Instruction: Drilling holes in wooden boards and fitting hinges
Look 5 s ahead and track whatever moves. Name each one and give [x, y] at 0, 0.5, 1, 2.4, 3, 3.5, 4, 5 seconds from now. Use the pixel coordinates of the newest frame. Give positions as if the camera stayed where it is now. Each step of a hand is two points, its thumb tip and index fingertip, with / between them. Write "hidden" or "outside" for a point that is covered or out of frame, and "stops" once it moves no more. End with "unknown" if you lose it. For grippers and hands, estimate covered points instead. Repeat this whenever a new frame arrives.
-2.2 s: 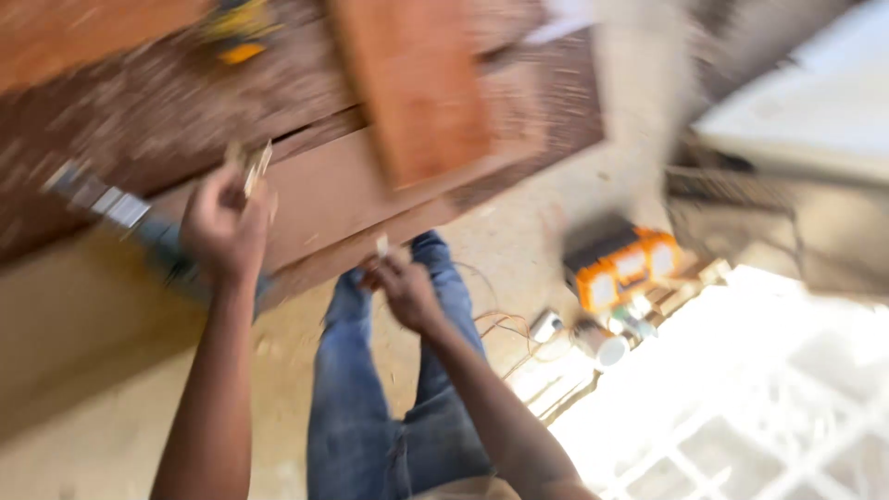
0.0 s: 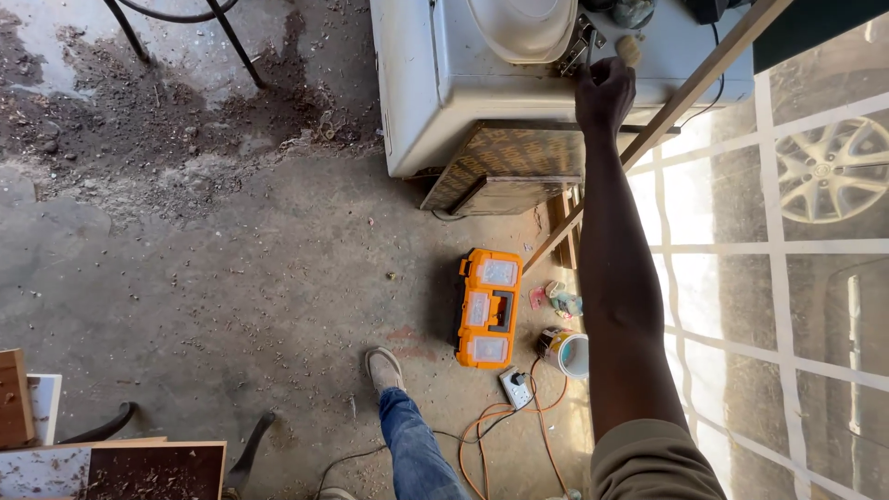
short reddish-brown wooden board: [11, 399] [11, 399] [11, 399] [11, 399] outside outside outside outside
right hand: [590, 76]/[595, 72] [622, 50]/[616, 58] [461, 271]/[465, 273] outside outside outside outside outside

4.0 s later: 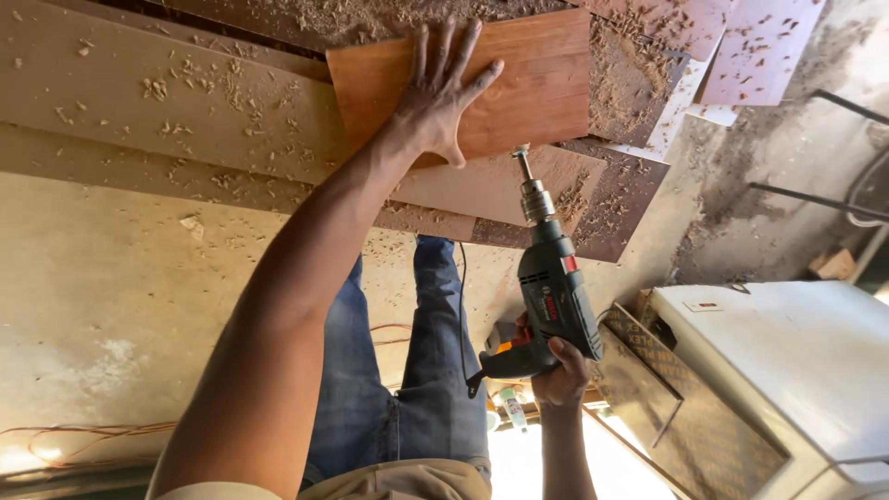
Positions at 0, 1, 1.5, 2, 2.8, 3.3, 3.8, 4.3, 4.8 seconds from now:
dark green corded drill: [554, 289] [572, 274] [630, 243] [599, 223] [571, 185] [511, 236] [475, 274] [398, 253] [400, 238]
short reddish-brown wooden board: [465, 90] [470, 65] [470, 65] [463, 56] [429, 108] [440, 88] [411, 91] stops
right hand: [553, 343]/[546, 303] [569, 325]/[558, 296] [626, 292]/[638, 254] [594, 282]/[602, 243] [565, 250]/[569, 207] [519, 297]/[534, 229] [469, 328]/[477, 298] [391, 313]/[413, 240] [384, 302]/[397, 215]

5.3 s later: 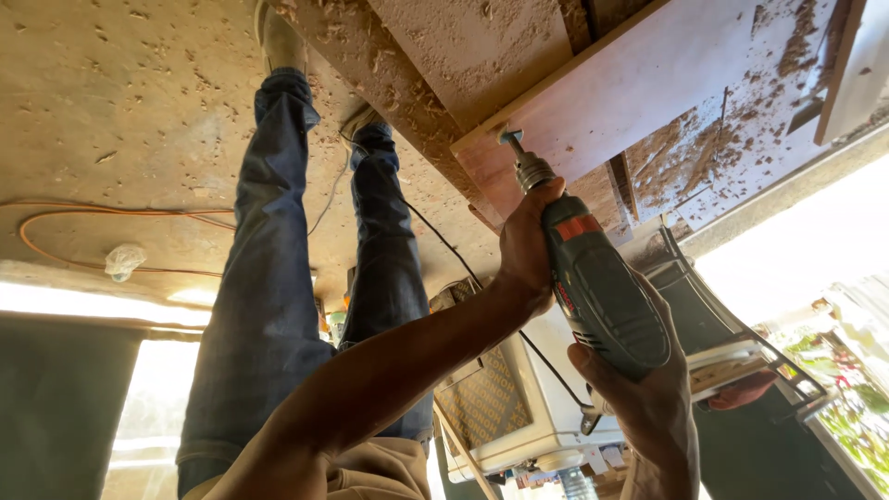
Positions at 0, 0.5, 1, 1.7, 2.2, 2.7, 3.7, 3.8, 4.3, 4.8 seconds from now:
dark green corded drill: [594, 278] [602, 267] [605, 264] [595, 277] [587, 280] [591, 279] [603, 270] [601, 269] [616, 272] [612, 265]
left hand: [556, 184]/[560, 208] [555, 176]/[576, 197] [551, 173]/[584, 201] [548, 161]/[562, 188] [543, 164]/[557, 193] [545, 169]/[564, 177] [543, 160]/[566, 178] [541, 161]/[565, 173] [551, 164]/[569, 184] [548, 166]/[563, 181]
right hand: [575, 347]/[614, 278] [593, 337]/[636, 263] [603, 337]/[645, 248] [579, 331]/[566, 327] [568, 335]/[571, 309] [577, 337]/[571, 320] [579, 328]/[578, 319] [578, 326]/[580, 310] [599, 342]/[606, 317] [590, 339]/[629, 280]

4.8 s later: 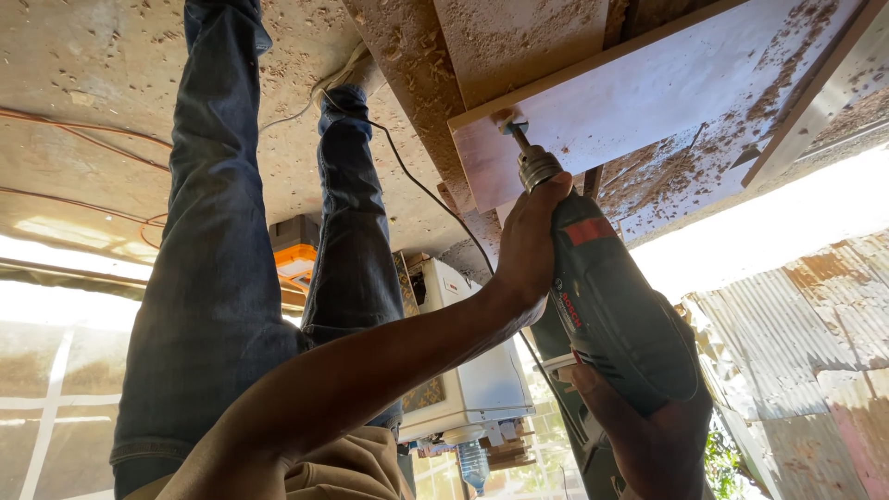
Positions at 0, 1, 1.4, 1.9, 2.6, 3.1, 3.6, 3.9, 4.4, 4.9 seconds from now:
dark green corded drill: [611, 299] [612, 291] [604, 294] [609, 293] [598, 288] [602, 289] [607, 286] stops
left hand: [563, 179]/[569, 197] [560, 169]/[567, 193] [555, 184]/[575, 169] [558, 165]/[564, 194] [651, 302]/[629, 262] [649, 291]/[620, 272] [651, 288]/[623, 266] [654, 287]/[616, 263] [656, 281]/[609, 259] [650, 283]/[626, 262]
right hand: [578, 372]/[624, 315] [578, 360]/[622, 306] [570, 354]/[572, 340] [577, 353]/[628, 291] [556, 355]/[613, 303] [572, 357]/[630, 285] [575, 353]/[633, 277] [568, 354]/[617, 294] stops

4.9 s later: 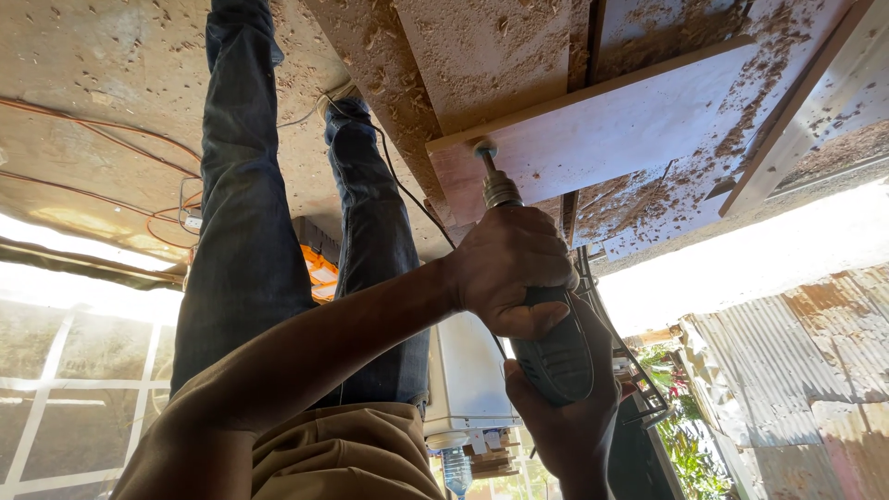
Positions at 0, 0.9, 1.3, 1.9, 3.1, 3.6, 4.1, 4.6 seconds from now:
dark green corded drill: [543, 306] [550, 311] [539, 325] [510, 326] [503, 305] [485, 322] [513, 313] [526, 322]
left hand: [566, 313]/[559, 292] [561, 325]/[569, 297] [535, 338]/[552, 309] [494, 325]/[524, 310] [465, 299]/[514, 279] [437, 319]/[493, 301] [477, 306]/[525, 286] [495, 326]/[544, 301]
right hand: [512, 369]/[560, 316] [530, 365]/[583, 301] [530, 363]/[577, 305] [506, 366]/[547, 308] [508, 356]/[544, 282] [490, 364]/[534, 291] [517, 358]/[554, 285] [525, 360]/[560, 287]

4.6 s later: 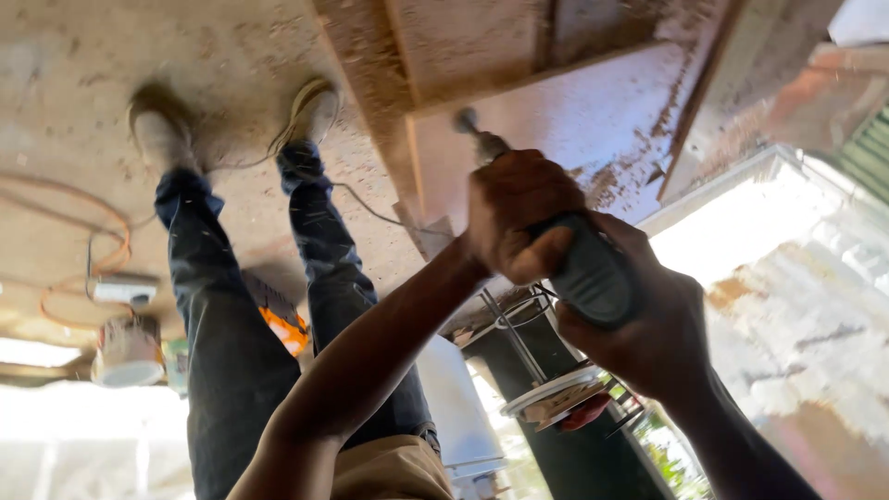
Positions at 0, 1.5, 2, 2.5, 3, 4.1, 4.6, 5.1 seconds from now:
dark green corded drill: [572, 250] [587, 242] [557, 250] [588, 237] [580, 232] [557, 241] [534, 265] [542, 252]
left hand: [561, 234]/[591, 218] [575, 219]/[598, 206] [545, 235]/[577, 214] [580, 214]/[599, 198] [551, 209]/[584, 196] [523, 207]/[561, 197] [514, 239]/[545, 230] [510, 216]/[544, 215]
right hand: [568, 305]/[593, 215] [582, 298]/[608, 205] [549, 318]/[582, 211] [565, 306]/[593, 191] [587, 294]/[605, 202] [559, 291]/[585, 212] [532, 309]/[563, 235] [545, 297]/[575, 221]

